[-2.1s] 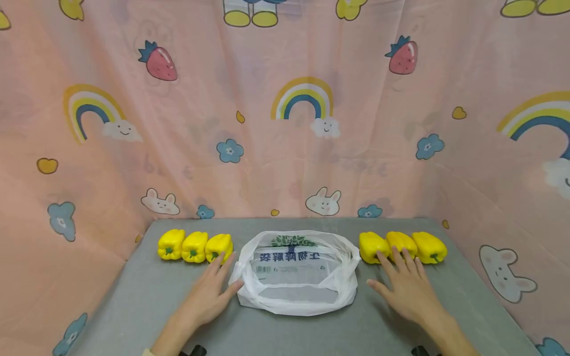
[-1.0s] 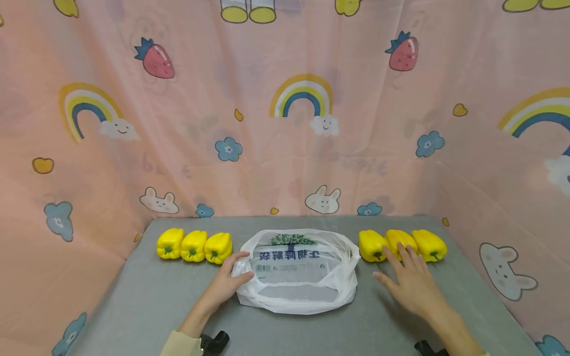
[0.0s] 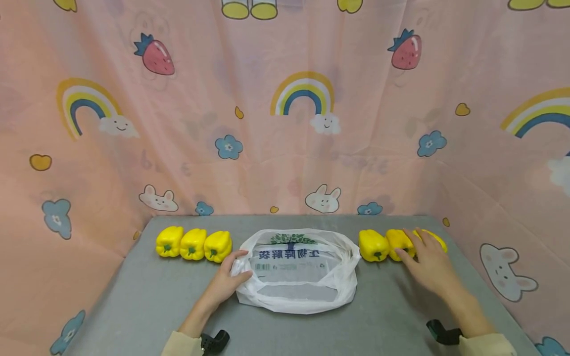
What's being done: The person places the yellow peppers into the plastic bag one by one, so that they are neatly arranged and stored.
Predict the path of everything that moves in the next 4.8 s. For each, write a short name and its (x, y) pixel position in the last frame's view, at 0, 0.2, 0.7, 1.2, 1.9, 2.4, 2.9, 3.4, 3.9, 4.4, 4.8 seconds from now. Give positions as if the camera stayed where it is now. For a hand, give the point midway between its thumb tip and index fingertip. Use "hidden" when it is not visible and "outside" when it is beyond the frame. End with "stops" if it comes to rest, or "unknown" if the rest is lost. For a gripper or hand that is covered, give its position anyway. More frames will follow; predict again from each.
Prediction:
yellow bell pepper: (432, 242) (432, 242) (432, 242) (428, 245) (432, 246) (433, 239) (421, 231) (404, 228) (391, 228) (375, 231) (359, 231)
right hand: (406, 240) (410, 236) (425, 229) (432, 233) (435, 236) (437, 229) (426, 223) (410, 222) (399, 223) (382, 225) (366, 226)

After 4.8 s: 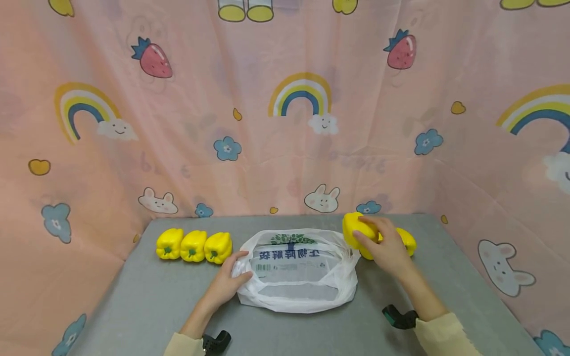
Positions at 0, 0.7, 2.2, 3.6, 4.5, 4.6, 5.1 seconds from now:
yellow bell pepper: (358, 229) (343, 233) (293, 243) (269, 249) stops
right hand: (365, 224) (347, 228) (296, 236) (273, 241) (287, 240) (289, 238) (311, 231)

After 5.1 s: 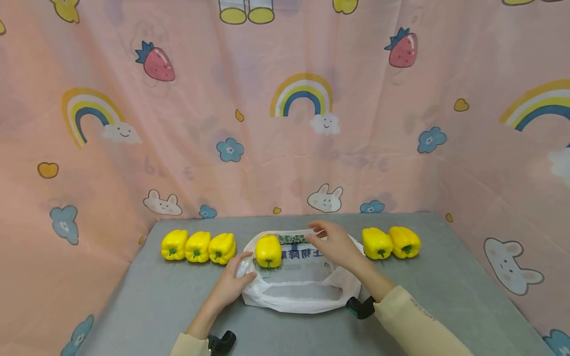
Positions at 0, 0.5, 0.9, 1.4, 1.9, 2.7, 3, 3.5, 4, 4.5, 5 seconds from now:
yellow bell pepper: (404, 242) (404, 242) (404, 242) (404, 242) (404, 242) (404, 242) (405, 243) (408, 236) (400, 227) (379, 223) (356, 224)
right hand: (315, 230) (342, 220) (365, 214) (395, 213) (410, 219) (409, 231) (411, 232) (415, 224) (409, 214) (388, 213) (365, 215)

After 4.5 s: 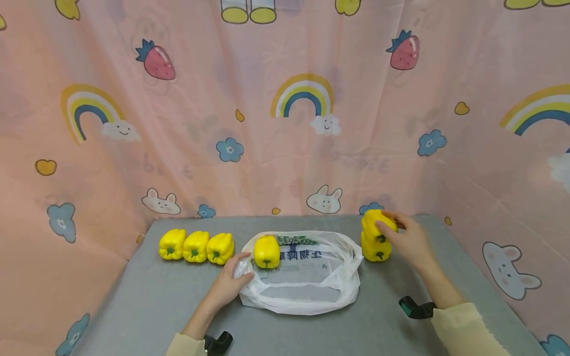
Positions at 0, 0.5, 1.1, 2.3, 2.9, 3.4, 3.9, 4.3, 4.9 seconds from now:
yellow bell pepper: (378, 225) (354, 226) (331, 229) (296, 244) (292, 250) stops
right hand: (387, 216) (364, 217) (340, 219) (302, 233) (297, 237) (297, 238) (311, 235) (327, 227) (355, 221)

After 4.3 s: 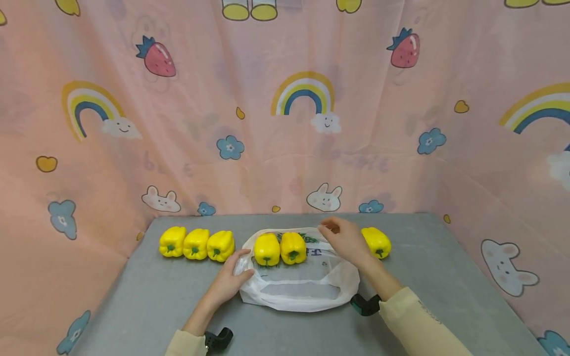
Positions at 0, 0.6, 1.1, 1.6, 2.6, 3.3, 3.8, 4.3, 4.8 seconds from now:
yellow bell pepper: (377, 242) (377, 242) (377, 242) (377, 242) (375, 243) (375, 236) (374, 227) (365, 223) (349, 225)
right hand: (327, 225) (355, 219) (374, 221) (382, 229) (380, 233) (381, 226) (381, 219) (373, 215) (357, 217)

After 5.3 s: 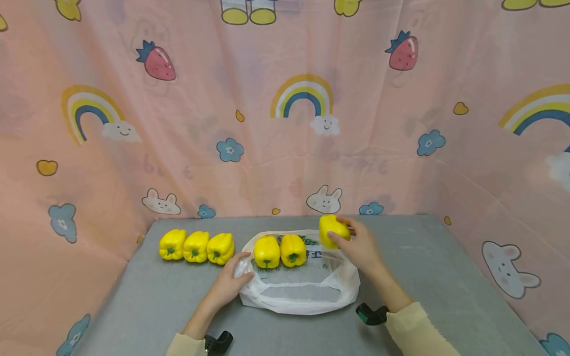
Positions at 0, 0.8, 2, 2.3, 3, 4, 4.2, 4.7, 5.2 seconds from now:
yellow bell pepper: (333, 231) (322, 245) (319, 250) stops
right hand: (341, 225) (327, 236) (330, 239) (339, 236) (355, 246) (349, 258) stops

